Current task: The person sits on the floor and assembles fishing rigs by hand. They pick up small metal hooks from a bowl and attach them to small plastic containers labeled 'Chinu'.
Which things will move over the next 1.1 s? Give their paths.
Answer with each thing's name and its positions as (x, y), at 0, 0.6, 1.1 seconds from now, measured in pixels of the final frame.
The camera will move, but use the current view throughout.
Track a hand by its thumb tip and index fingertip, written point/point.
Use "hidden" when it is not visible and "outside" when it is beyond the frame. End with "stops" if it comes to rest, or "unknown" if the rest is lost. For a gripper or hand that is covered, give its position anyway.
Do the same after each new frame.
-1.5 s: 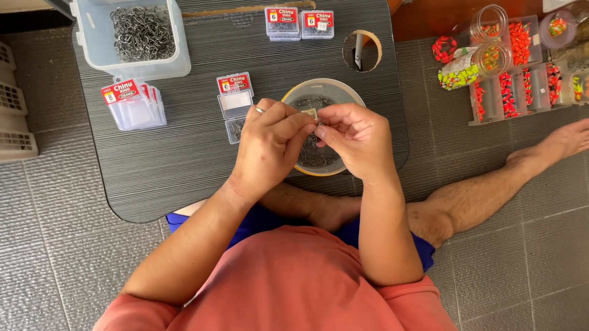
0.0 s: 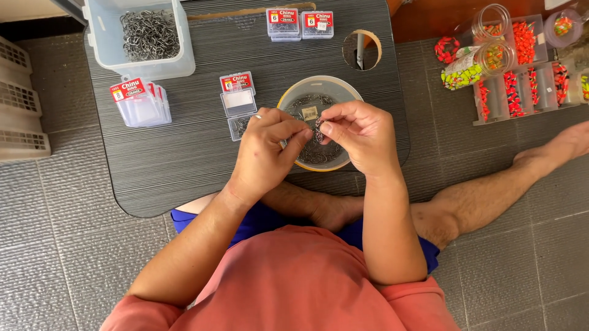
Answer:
left hand: (310, 131)/(309, 130) (247, 119)/(245, 124) (292, 129)/(288, 125)

